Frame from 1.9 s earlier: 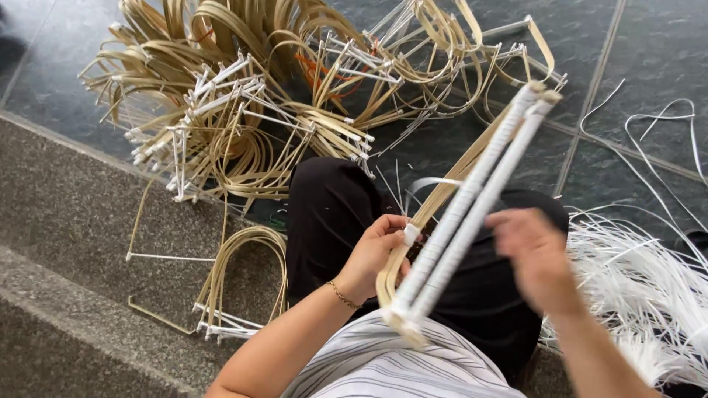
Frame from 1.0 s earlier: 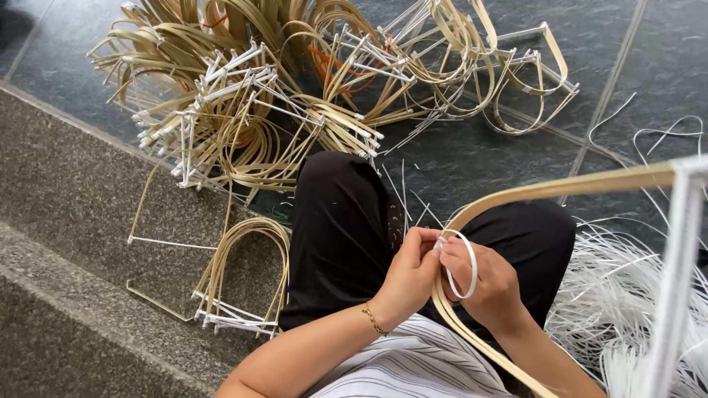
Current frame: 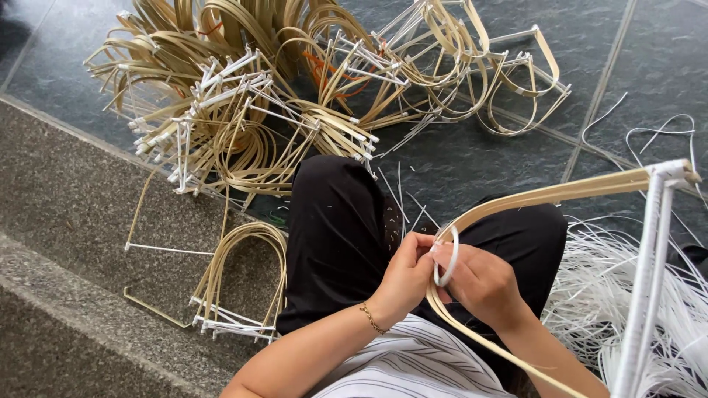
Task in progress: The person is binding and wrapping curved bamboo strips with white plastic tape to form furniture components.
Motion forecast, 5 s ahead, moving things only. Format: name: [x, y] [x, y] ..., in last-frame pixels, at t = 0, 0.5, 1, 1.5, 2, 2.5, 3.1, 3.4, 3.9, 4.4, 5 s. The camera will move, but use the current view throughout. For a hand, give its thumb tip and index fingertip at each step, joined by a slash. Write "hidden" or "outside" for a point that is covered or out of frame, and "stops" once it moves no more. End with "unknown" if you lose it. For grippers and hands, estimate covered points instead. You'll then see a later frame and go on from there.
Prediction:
curved bamboo frame with white-wrapped crossbars: [531, 265] [529, 259] [537, 282] [537, 304] [523, 279] [537, 300] [524, 253] [522, 250] [489, 237] [455, 224] [496, 277]
short white plastic strip: [454, 252] [449, 252] [445, 240] [468, 240] [467, 231] [453, 225] [436, 227] [430, 223] [446, 231] [491, 215] [442, 261]
left hand: [437, 251]/[441, 246] [438, 248]/[443, 247] [439, 251]/[440, 248] [440, 249]/[443, 243] [419, 234]/[423, 228] [440, 244]/[442, 238] [439, 250]/[443, 246] [440, 250]/[447, 243] [435, 244]/[438, 235] [447, 252]/[459, 260] [455, 253]/[474, 268]
right hand: [444, 266]/[439, 250] [458, 246]/[459, 224] [477, 246]/[479, 233] [482, 250]/[471, 247] [510, 268]/[501, 255] [448, 236]/[451, 229] [468, 243]/[475, 222] [456, 241]/[467, 226] [510, 237]/[510, 234] [532, 250]/[509, 268] [484, 396]/[494, 374]

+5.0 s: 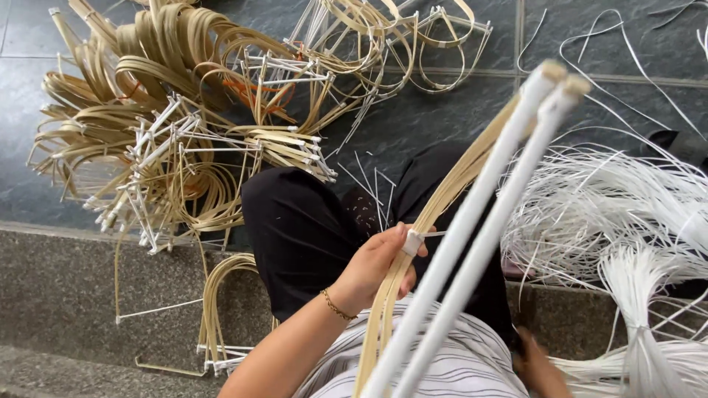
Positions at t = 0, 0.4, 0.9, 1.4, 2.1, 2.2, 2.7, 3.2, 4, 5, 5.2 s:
curved bamboo frame with white-wrapped crossbars: [448, 238] [387, 212] [343, 190] [396, 183] [277, 226] [279, 221] [271, 197] [349, 137] [381, 214] [361, 233] [359, 232]
short white plastic strip: [435, 233] [459, 226] [457, 218] [463, 210] [453, 156] stops
green-handled scissors: hidden [514, 353] [547, 330] [490, 273] [606, 351] [606, 351] [606, 351] hidden hidden hidden hidden
long white plastic strip: hidden hidden hidden hidden hidden hidden [492, 229] [440, 220] [486, 103] [492, 270] [491, 270]
left hand: [401, 229]/[427, 236] [404, 241]/[422, 238] [407, 243]/[423, 224] [411, 242]/[424, 223] [306, 212]/[320, 200] [294, 212]/[314, 199] [328, 191]/[338, 168] [377, 202]/[373, 210] [362, 221]/[359, 213] [351, 247]/[356, 226] [349, 246]/[355, 220]
right hand: [515, 350]/[519, 325] [524, 358]/[525, 330] [529, 340]/[552, 325] [481, 290]/[502, 259] [543, 333]/[541, 330] [601, 344]/[606, 344] [490, 254]/[487, 248] [497, 237]/[481, 239] [414, 187]/[408, 177] [365, 252]/[363, 253] [362, 252]/[362, 253]

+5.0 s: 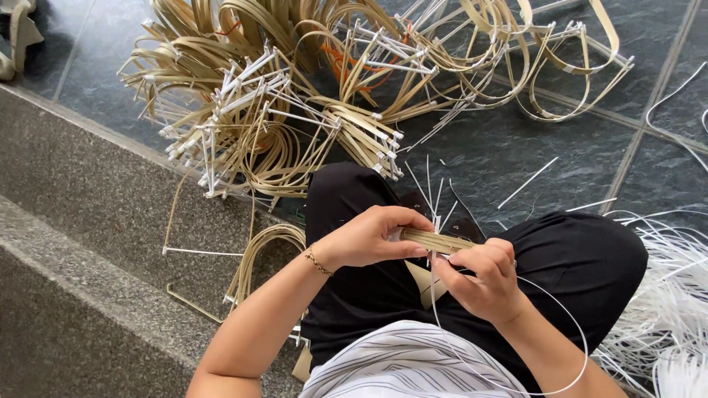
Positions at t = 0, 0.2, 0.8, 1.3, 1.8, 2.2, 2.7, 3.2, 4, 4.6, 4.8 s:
curved bamboo frame with white-wrapped crossbars: [437, 243] [438, 243] [457, 260] [439, 255] [446, 250] [449, 246] [441, 251] [458, 262] [453, 259] [460, 257] [463, 258]
long white plastic strip: [581, 337] [582, 338] [484, 165] [448, 172] [418, 202] [408, 194] [443, 252] [447, 215] [533, 276] [562, 190] [517, 167]
left hand: [424, 254]/[433, 233] [424, 254]/[437, 229] [431, 265]/[437, 246] [418, 253]/[413, 258] [421, 237]/[416, 242] [427, 242]/[425, 242] [427, 262]/[436, 251] [426, 275]/[440, 255] [428, 269]/[433, 251] [431, 268]/[444, 245] [427, 263]/[442, 245]
right hand: [433, 263]/[434, 265] [432, 263]/[435, 265] [427, 226]/[429, 231] [454, 258]/[449, 262] [458, 253]/[455, 254] [423, 279]/[426, 276] [462, 236]/[450, 244] [448, 201]/[445, 206] [449, 226]/[446, 229] [435, 208]/[438, 227] [527, 149]/[526, 164]

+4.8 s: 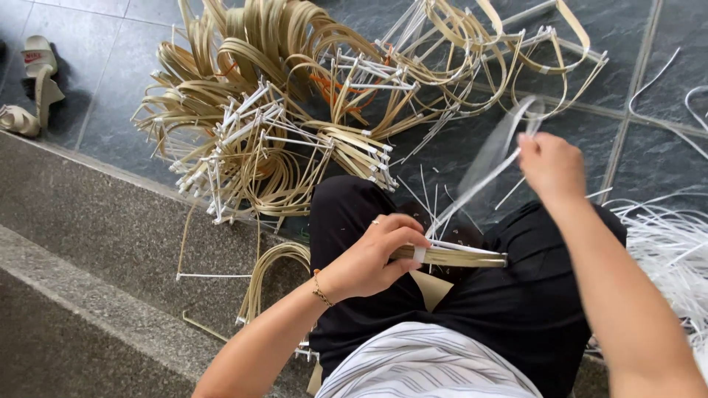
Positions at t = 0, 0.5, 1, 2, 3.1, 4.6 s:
curved bamboo frame with white-wrapped crossbars: [448, 256] [443, 251] [451, 254] [386, 179] [467, 200] [462, 196]
long white plastic strip: [492, 166] [424, 293] [552, 184] [521, 213] [559, 202] [542, 205]
left hand: [415, 265]/[427, 246] [421, 261]/[424, 245] [416, 259]/[436, 239] [377, 226]/[393, 230] [420, 245]/[432, 255] [425, 242]/[435, 248]
right hand: [503, 149]/[505, 163] [427, 275]/[429, 271] [428, 221]/[429, 229] unknown

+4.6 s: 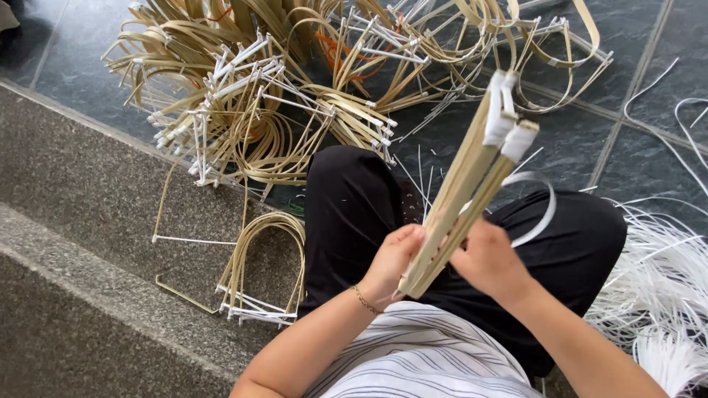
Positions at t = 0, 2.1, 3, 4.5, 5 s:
curved bamboo frame with white-wrapped crossbars: [465, 188] [456, 160] [402, 181] [387, 157] [349, 155]
green-handled scissors: hidden [569, 365] [498, 326] hidden hidden
long white plastic strip: [548, 205] [478, 303] [454, 304] [484, 246] [536, 229]
left hand: [422, 231]/[432, 238] [433, 221]/[446, 218] [456, 269]/[476, 232] [487, 224]/[489, 205] [406, 192]/[400, 181]
right hand: [435, 242]/[440, 225] [548, 365]/[562, 360] [544, 337]/[485, 339] [495, 273]/[503, 248] unknown

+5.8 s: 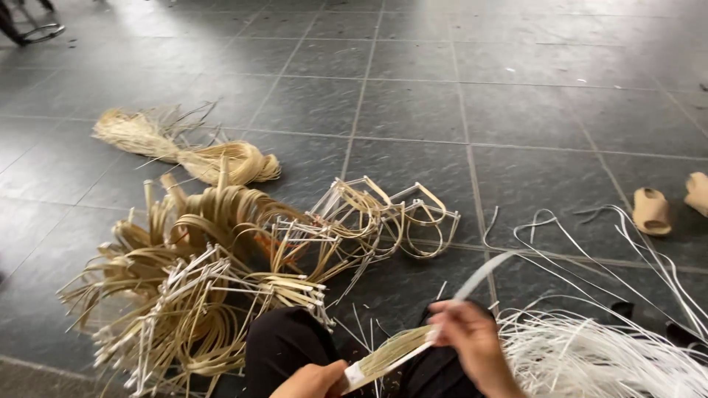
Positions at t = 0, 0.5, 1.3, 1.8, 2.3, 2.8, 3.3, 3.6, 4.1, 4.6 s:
curved bamboo frame with white-wrapped crossbars: [389, 356] [365, 348] [361, 364] [361, 364] [364, 364] [377, 365] [364, 358] [364, 359] [371, 359] [372, 361]
long white plastic strip: [481, 274] [384, 269] outside outside [399, 312] [344, 325] [360, 360] [359, 361] outside outside
left hand: [337, 385]/[339, 380] [334, 347]/[341, 330] [355, 379]/[350, 362] [356, 374]/[358, 348] [353, 373]/[360, 352] [356, 380]/[357, 358] [358, 368]/[356, 353] [359, 370]/[356, 354] [356, 368]/[355, 352] [358, 370]/[360, 356]
right hand: [443, 318]/[432, 311] [382, 307]/[377, 302] [362, 381]/[362, 380] [367, 377]/[364, 374] [368, 351]/[368, 343] [362, 361]/[368, 365] [367, 383]/[357, 380] [360, 386]/[353, 381] outside/[359, 387] [372, 387]/[366, 383]

